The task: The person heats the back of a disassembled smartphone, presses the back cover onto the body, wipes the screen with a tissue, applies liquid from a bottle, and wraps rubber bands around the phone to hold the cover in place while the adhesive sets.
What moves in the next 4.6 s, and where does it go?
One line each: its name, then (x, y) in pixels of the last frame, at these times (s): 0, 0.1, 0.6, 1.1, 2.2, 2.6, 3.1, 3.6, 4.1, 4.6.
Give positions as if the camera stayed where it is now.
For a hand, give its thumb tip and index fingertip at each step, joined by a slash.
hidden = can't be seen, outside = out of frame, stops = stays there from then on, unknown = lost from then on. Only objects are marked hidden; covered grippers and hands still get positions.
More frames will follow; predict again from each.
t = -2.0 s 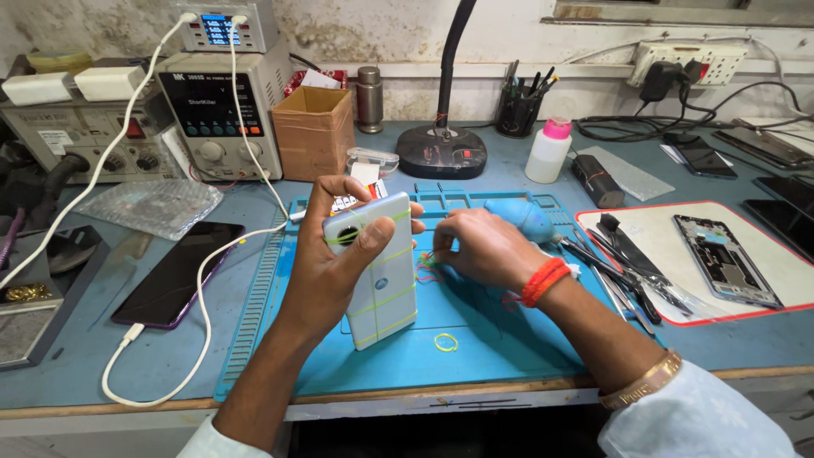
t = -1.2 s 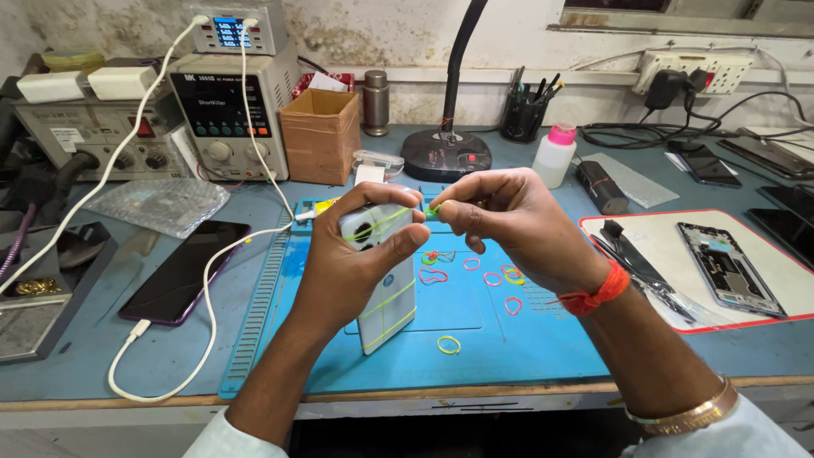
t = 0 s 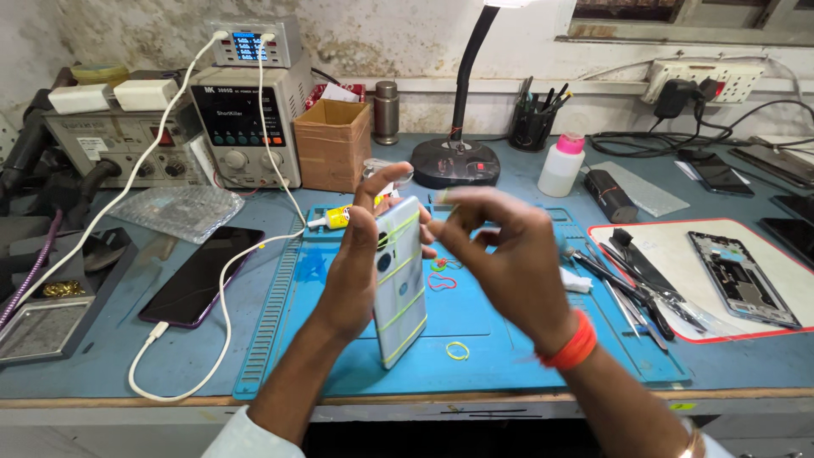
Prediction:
light blue smartphone: (401, 282) (407, 284) (407, 284) (413, 287) (404, 260) (438, 299) (480, 390) (472, 417) (447, 339) (462, 340)
green rubber band: (421, 223) (408, 251) (415, 255) (416, 259) (417, 255) (448, 275) (511, 348) (594, 339) (529, 265) (503, 280)
left hand: (356, 214)/(408, 169) (359, 231)/(401, 171) (380, 265)/(408, 178) (389, 245)/(428, 202) (342, 194)/(364, 194) (307, 234)/(419, 241) (447, 355)/(515, 355) (432, 457)/(498, 436) (438, 394)/(491, 294) (457, 390)/(506, 331)
right hand: (430, 232)/(433, 203) (414, 256)/(417, 245) (411, 271)/(431, 267) (417, 272)/(420, 274) (454, 329)/(497, 332) (529, 283)/(558, 289) (555, 344)/(610, 315) (643, 308)/(675, 318) (697, 218)/(595, 242) (594, 300)/(488, 263)

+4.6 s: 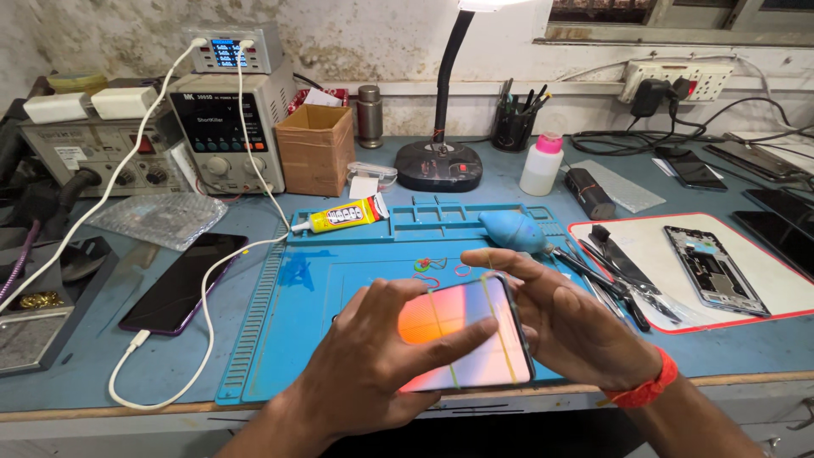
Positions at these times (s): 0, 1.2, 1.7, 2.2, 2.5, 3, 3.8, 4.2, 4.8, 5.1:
light blue smartphone: (445, 338) (436, 292) (440, 284) (396, 259) (396, 257) (413, 266) (405, 273) (412, 274) (396, 263) (384, 262)
green rubber band: (483, 277) (486, 286) hidden hidden hidden hidden (419, 250) (418, 260) (400, 258) (393, 257)
left hand: (443, 388)/(487, 327) (438, 341)/(455, 250) (450, 333)/(443, 243) (425, 294)/(380, 181) (436, 303)/(382, 190) (454, 312)/(404, 202) (411, 233)/(398, 211) (397, 201)/(388, 201) (386, 214)/(400, 189) (360, 204)/(388, 191)
right hand: (569, 294)/(470, 262) (494, 301)/(494, 253) (505, 284)/(510, 240) (443, 260)/(444, 232) (408, 255)/(408, 239) (428, 274)/(425, 273) (426, 215)/(418, 195) (433, 202)/(423, 198) (452, 278)/(457, 226) (430, 328)/(423, 263)

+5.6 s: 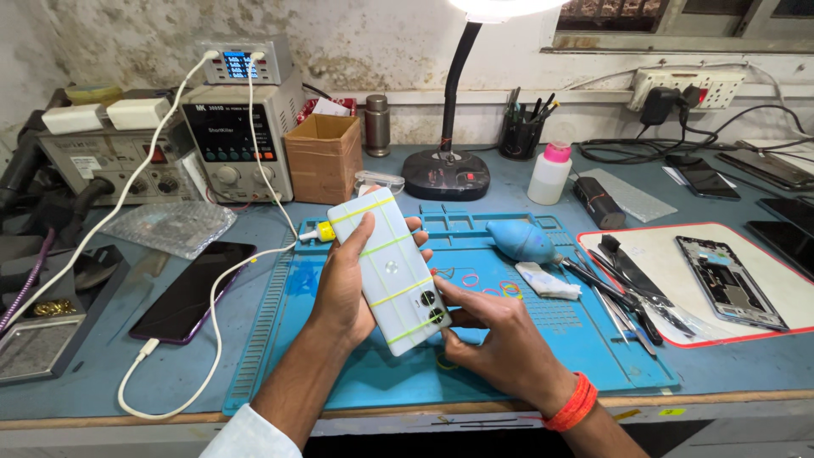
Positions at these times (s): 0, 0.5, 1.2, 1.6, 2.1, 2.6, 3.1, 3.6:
light blue smartphone: (389, 271) (391, 269) (402, 280) (400, 280) (414, 252) (460, 270) (379, 228) (410, 259)
green rubber band: (399, 266) (402, 264) hidden hidden (422, 245) (462, 279) (441, 272) (419, 265)
pinkish-red rubber band: (491, 293) (491, 293) (491, 293) (491, 293) (491, 293) (491, 293) (491, 293) (476, 275)
left hand: (365, 215)/(390, 199) (304, 209)/(390, 180) (360, 227)/(394, 216) (354, 231)/(389, 218) (342, 207)/(410, 203) (413, 251)/(466, 258) (371, 253)/(400, 216) (399, 262)/(448, 255)
right hand: (447, 337)/(434, 274) (449, 322)/(435, 301) (448, 373)/(452, 324) (444, 381)/(446, 332) (480, 294)/(462, 292) (521, 205)/(493, 218) (489, 280)/(497, 275) (479, 277)/(485, 283)

